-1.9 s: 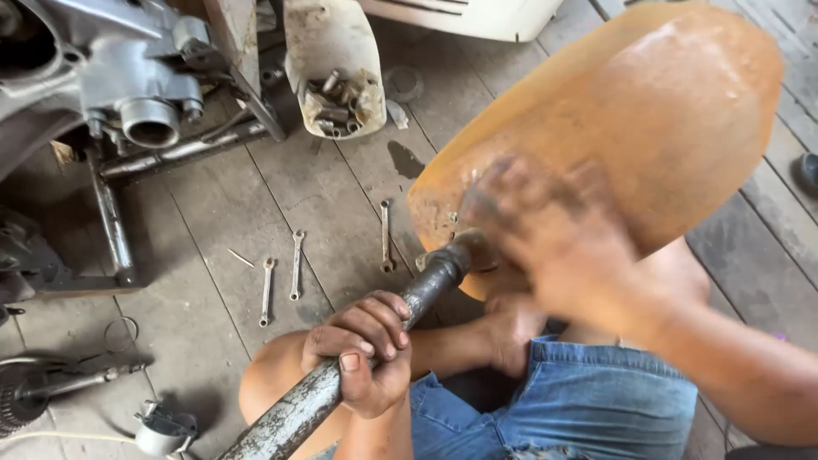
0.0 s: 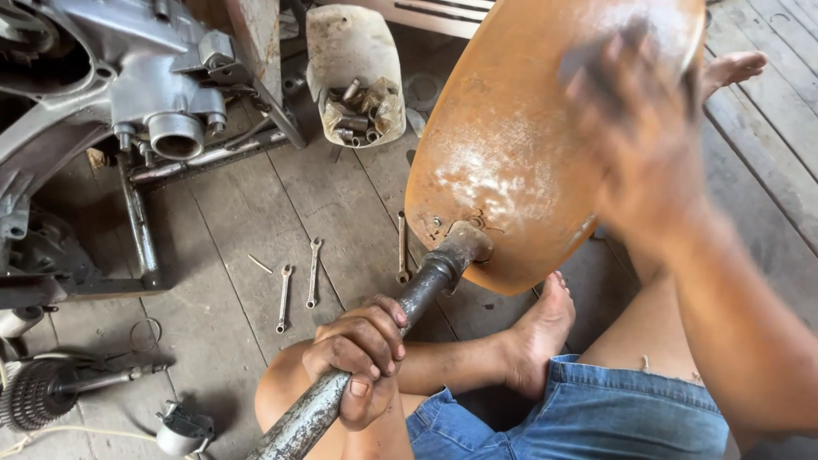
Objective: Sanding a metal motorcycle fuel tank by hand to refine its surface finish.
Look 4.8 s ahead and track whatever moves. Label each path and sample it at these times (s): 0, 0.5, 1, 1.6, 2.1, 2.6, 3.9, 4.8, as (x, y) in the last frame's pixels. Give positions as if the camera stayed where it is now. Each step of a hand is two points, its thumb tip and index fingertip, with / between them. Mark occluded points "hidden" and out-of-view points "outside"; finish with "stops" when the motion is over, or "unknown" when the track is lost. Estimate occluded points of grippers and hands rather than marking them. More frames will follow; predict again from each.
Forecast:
orange metal tank-like shell with steel tube: (530, 134) (528, 125) (517, 128) (517, 132) (521, 119) (553, 127) (558, 136) (544, 139)
dark piece of sandpaper: (601, 66) (519, 206) (607, 131) (647, 59) (535, 173) (566, 227) (590, 183) (611, 23)
left hand: (366, 378)/(375, 378) (363, 362)/(373, 361) (349, 381)/(360, 376) (353, 383)/(361, 377) (361, 376)/(368, 372) (373, 389)/(381, 381) (381, 399)/(387, 385) (407, 424)/(418, 403)
right hand: (647, 104)/(594, 75) (486, 293)/(492, 202) (497, 221)/(578, 129) (529, 153)/(609, 55) (469, 256)/(494, 176) (491, 280)/(546, 201) (510, 253)/(578, 157) (508, 122)/(563, 10)

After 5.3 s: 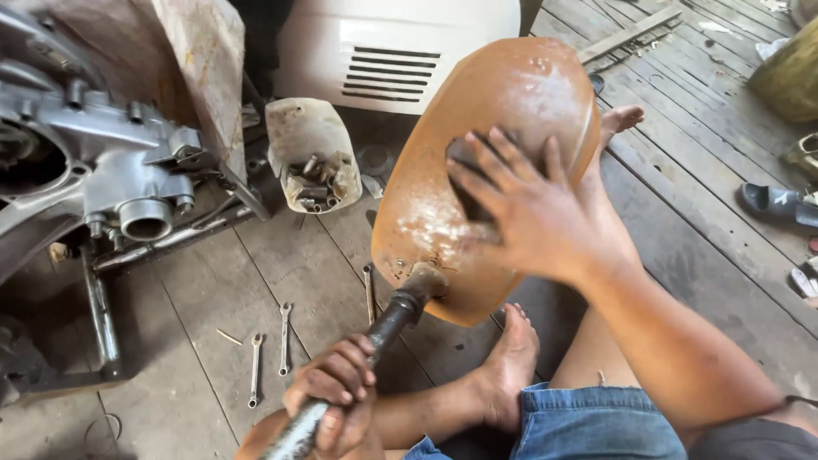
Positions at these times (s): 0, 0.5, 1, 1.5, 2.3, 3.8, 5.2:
orange metal tank-like shell with steel tube: (460, 192) (448, 167) (475, 166) (494, 150) (483, 153) (476, 171) (481, 172)
dark piece of sandpaper: (476, 172) (520, 99) (549, 119) (563, 107) (563, 101) (562, 125) (562, 111)
left hand: (339, 415)/(348, 400) (274, 362)/(290, 337) (296, 356)/(300, 331) outside (223, 428)/(225, 438) (386, 286)/(371, 296) (299, 377)/(298, 377)
right hand: (463, 223)/(463, 139) (478, 147)/(508, 63) (493, 159)/(535, 85) (499, 155)/(548, 73) (510, 155)/(546, 79) (495, 186)/(531, 107) (509, 166)/(552, 95)

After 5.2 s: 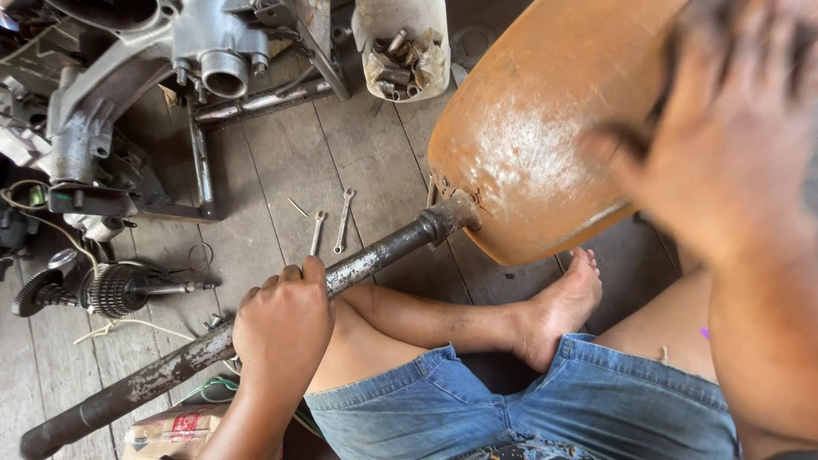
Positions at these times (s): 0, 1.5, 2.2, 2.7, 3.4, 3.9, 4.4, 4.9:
orange metal tank-like shell with steel tube: (556, 121) (594, 115) (594, 119) (595, 108) (561, 109) (536, 118) (543, 107) (560, 101)
dark piece of sandpaper: (697, 57) (789, 21) (745, 13) (740, 37) (711, 34) (711, 26) (712, 7) outside
left hand: (303, 287)/(302, 287) (337, 291)/(318, 291) (323, 290)/(319, 288) (351, 289)/(326, 281) (220, 347)/(195, 325) (163, 290)/(201, 295) (169, 279)/(204, 287) (164, 287)/(203, 291)
right hand: (589, 123)/(691, 29) (686, 84)/outside (670, 98)/outside (686, 84)/outside (616, 61)/outside (671, 35)/outside outside (609, 72)/outside

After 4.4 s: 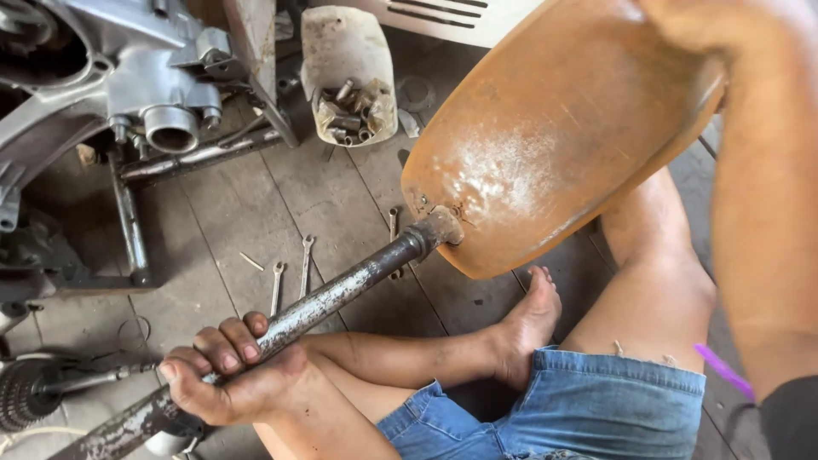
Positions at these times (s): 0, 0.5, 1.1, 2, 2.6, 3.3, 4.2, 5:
orange metal tank-like shell with steel tube: (543, 141) (557, 134) (553, 137) (540, 135) (547, 127) (550, 126) (553, 126) (525, 139)
dark piece of sandpaper: (663, 48) (669, 30) (691, 48) (600, 94) (657, 59) (664, 159) (663, 152) (546, 85)
left hand: (162, 370)/(204, 371) (158, 381)/(202, 376) (157, 378)/(200, 371) (136, 378)/(185, 371) (156, 359)/(201, 364) (149, 358)/(190, 359) (166, 362)/(200, 348) (218, 315)/(247, 317)
right hand: (646, 17)/(642, 12) (590, 106)/(642, 2) (640, 91)/outside (557, 184)/(580, 51) (608, 136)/(632, 31) (609, 184)/(677, 117) (568, 190)/(666, 107) (501, 122)/(531, 23)

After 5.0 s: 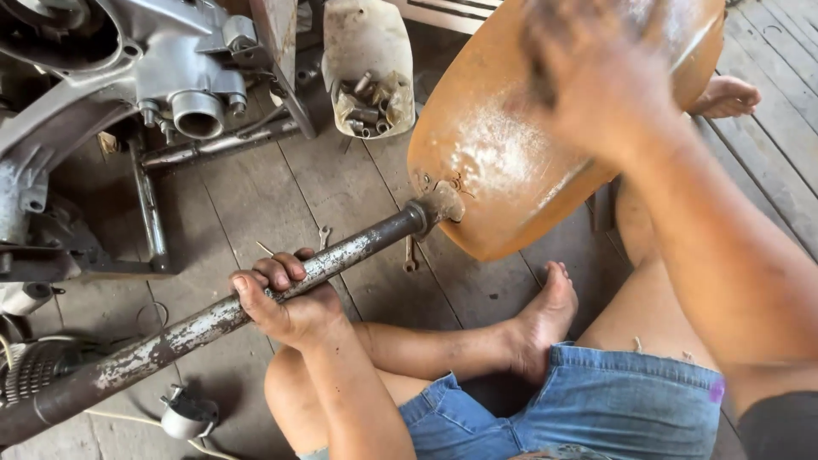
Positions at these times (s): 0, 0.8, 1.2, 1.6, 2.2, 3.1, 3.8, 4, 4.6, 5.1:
orange metal tank-like shell with steel tube: (527, 121) (538, 116) (537, 111) (533, 113) (559, 106) (556, 102) (546, 102) (556, 104) (553, 105) (546, 95)
dark piece of sandpaper: (547, 70) (704, 40) (695, 30) (686, 43) (593, 198) (600, 188) (685, 43) (583, 200) (589, 197) (689, 69)
left hand: (234, 285)/(261, 289) (236, 284)/(255, 290) (264, 292)/(276, 300) (259, 304)/(285, 303) (258, 304)/(283, 302) (249, 307)/(277, 304) (246, 308)/(276, 303) stops
right hand: (504, 106)/(532, 11) (654, 74)/outside (645, 59)/outside (641, 85)/(681, 9) (533, 235)/(595, 170) (546, 216)/(580, 187) (641, 98)/(695, 24) (530, 243)/(597, 171) (549, 234)/(608, 169) (646, 113)/(693, 45)

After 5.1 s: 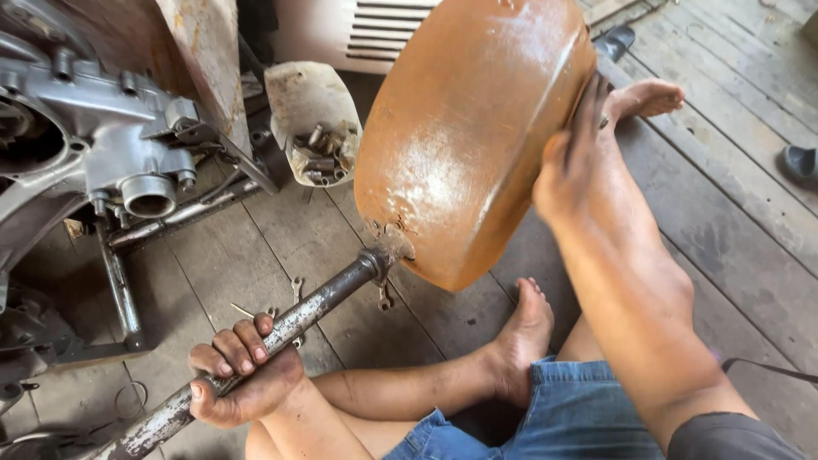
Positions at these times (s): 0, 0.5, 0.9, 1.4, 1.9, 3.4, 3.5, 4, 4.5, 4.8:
orange metal tank-like shell with steel tube: (467, 143) (468, 144) (448, 148) (443, 157) (432, 161) (444, 160) (448, 161) (444, 156) (449, 160) (452, 160)
dark piece of sandpaper: (583, 109) (535, 168) (504, 109) (514, 73) (486, 112) (498, 44) (504, 37) (517, 41) (522, 50) (521, 43)
right hand: (554, 150)/(584, 86) (489, 259)/(508, 168) (505, 163)/(520, 84) (482, 187)/(470, 91) (467, 264)/(449, 151) (474, 72)/(478, 37) (478, 64)/(489, 23) (485, 48)/(505, 11) (486, 53)/(501, 12) (491, 55)/(496, 7)

